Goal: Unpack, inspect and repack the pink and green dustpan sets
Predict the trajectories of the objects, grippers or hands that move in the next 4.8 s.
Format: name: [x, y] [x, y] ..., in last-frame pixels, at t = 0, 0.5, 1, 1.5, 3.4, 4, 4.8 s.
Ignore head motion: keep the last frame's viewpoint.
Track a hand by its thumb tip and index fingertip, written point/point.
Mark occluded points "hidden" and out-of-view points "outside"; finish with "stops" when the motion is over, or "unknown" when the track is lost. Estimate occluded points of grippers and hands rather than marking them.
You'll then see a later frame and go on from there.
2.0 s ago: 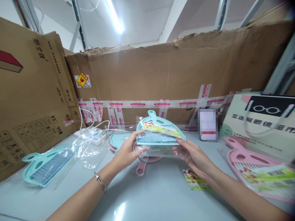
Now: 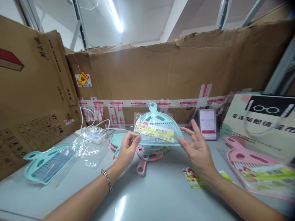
bagged green dustpan set: [156, 128] [156, 127] [156, 127] [160, 133] [254, 166] stops
green dustpan: [118, 141] [118, 141] [118, 141] [118, 141] [118, 141] [118, 141] [160, 156]
clear plastic bag: [92, 147] [92, 147] [92, 147] [92, 147] [119, 138] [97, 138] [94, 141]
left hand: [139, 137]/[138, 139] [139, 136]/[135, 136] [138, 137]/[134, 137] [144, 141]/[137, 137] [133, 141]/[136, 142] [89, 132]/[94, 130] [136, 143]/[140, 150]
right hand: [180, 137]/[191, 121] [180, 138]/[186, 124] [179, 137]/[186, 125] [170, 141]/[172, 139] [226, 139]/[226, 132] [170, 148]/[167, 148] [182, 131]/[171, 138]

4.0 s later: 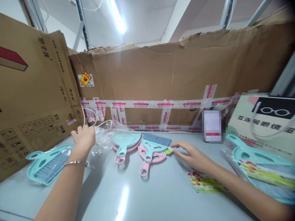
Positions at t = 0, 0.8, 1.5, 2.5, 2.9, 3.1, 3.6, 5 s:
green dustpan: [125, 141] [165, 161] [155, 167] [131, 128] [144, 142] [149, 154] [160, 165] [164, 170]
green hand brush: [154, 144] [154, 144] [154, 144] [167, 131] [179, 151] [167, 153] [163, 163] [164, 166]
clear plastic bag: [99, 139] [98, 146] stops
left hand: [91, 133]/[96, 131] [140, 145]/[144, 152] [147, 144]/[146, 136] [120, 125]/[118, 119] [135, 133]/[136, 126] [147, 139]/[150, 133] [155, 146]/[156, 142] [155, 148]/[158, 145]
right hand: [174, 150]/[171, 150] [187, 133]/[175, 140] [171, 155]/[164, 150] [167, 130]/[167, 127] [176, 129]/[181, 132] [164, 132]/[169, 136] [161, 132]/[164, 131] [159, 138]/[156, 139]

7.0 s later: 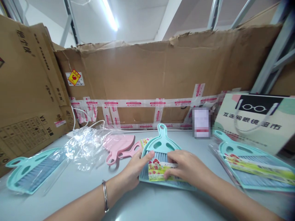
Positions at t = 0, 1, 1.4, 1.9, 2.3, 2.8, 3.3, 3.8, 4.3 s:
green dustpan: [164, 161] [162, 142] [153, 156] [152, 168] [157, 150] [164, 138] [169, 137] [160, 135] [159, 136]
green hand brush: [164, 153] [160, 138] [149, 153] [149, 161] [154, 146] [162, 134] [167, 133] [158, 132] [157, 132]
yellow-green label card: [166, 171] [168, 147] [162, 159] [155, 167] [165, 153] [173, 144] [176, 142] [167, 138] [165, 139]
clear plastic bag: [88, 148] [88, 148] [84, 146] [138, 133] [152, 128] [157, 127] [163, 135] [156, 135] [158, 141]
left hand: [155, 152]/[157, 149] [126, 136]/[125, 132] [106, 132]/[108, 135] [151, 152]/[153, 153] [152, 153]/[155, 153] [149, 143]/[145, 136] [158, 152]/[155, 145] [156, 153]/[159, 153] [152, 149]/[149, 165]
right hand: [163, 175]/[173, 169] [167, 147]/[165, 143] [162, 156]/[157, 154] [157, 162]/[150, 160] [162, 154]/[158, 152] [169, 145]/[168, 141] [170, 144]/[172, 140] [169, 143]/[166, 148] [174, 143]/[175, 141]

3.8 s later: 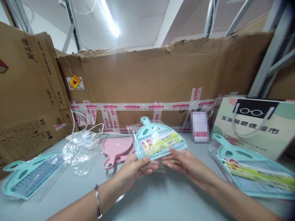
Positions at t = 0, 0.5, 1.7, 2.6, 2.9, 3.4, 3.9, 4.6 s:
green dustpan: [158, 140] [156, 141] [158, 145] [152, 138] [152, 139] [152, 140] [151, 139] [154, 141]
yellow-green label card: [162, 143] [161, 143] [164, 149] [159, 143] [157, 144] [155, 142] [144, 134] [148, 136]
clear plastic bag: [152, 140] [154, 146] [158, 152] [152, 140] [152, 141] [152, 144] [151, 143] [153, 141]
left hand: [153, 158]/[156, 158] [150, 154]/[147, 171] [159, 170]/[151, 151] [142, 150]/[138, 155] [140, 151]/[139, 148] [142, 149]/[137, 145] unknown
right hand: [166, 148]/[164, 153] [171, 148]/[173, 146] [171, 147]/[174, 148] [173, 145]/[173, 149] [175, 146]/[170, 148] [171, 151]/[166, 156] [173, 152]/[165, 149] [176, 145]/[176, 136]

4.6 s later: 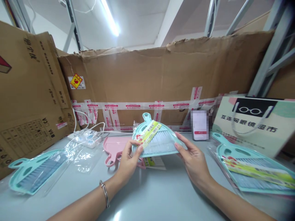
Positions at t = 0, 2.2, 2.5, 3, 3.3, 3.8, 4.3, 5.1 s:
green dustpan: [155, 138] [235, 154] stops
green hand brush: [154, 135] [235, 152] stops
yellow-green label card: [148, 134] [222, 148] stops
clear plastic bag: [154, 139] [236, 156] stops
pink dustpan: [116, 146] [137, 144] [152, 175] [149, 161] [141, 160] [119, 129] [117, 129] hidden
yellow-green label card: [149, 161] [149, 161] hidden hidden hidden [148, 155] [145, 147] [144, 144]
left hand: [143, 146]/[140, 145] [120, 144]/[127, 143] [135, 152]/[137, 159] [135, 138]/[144, 139] [134, 141]/[138, 132] [108, 124]/[109, 123] [108, 125]/[108, 123] unknown
right hand: [176, 143]/[176, 134] [241, 134]/[250, 126] [161, 150]/[157, 143] [161, 150]/[158, 146] [153, 147]/[149, 143] [146, 146]/[150, 138] [145, 154]/[147, 145] [145, 152]/[146, 146]

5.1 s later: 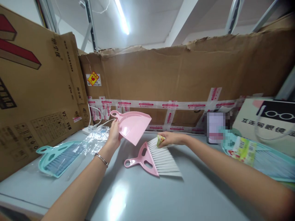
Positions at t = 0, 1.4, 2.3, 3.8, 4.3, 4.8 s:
pink dustpan: hidden [132, 126] [159, 152] [159, 150] [160, 149] [162, 149]
pink hand brush: [151, 159] [162, 168] [158, 149] [159, 147] [159, 146] [162, 146]
yellow-green label card: [160, 141] [194, 163] stops
right hand: [159, 150]/[159, 144] [146, 161]/[147, 156] [150, 126]/[156, 123] unknown

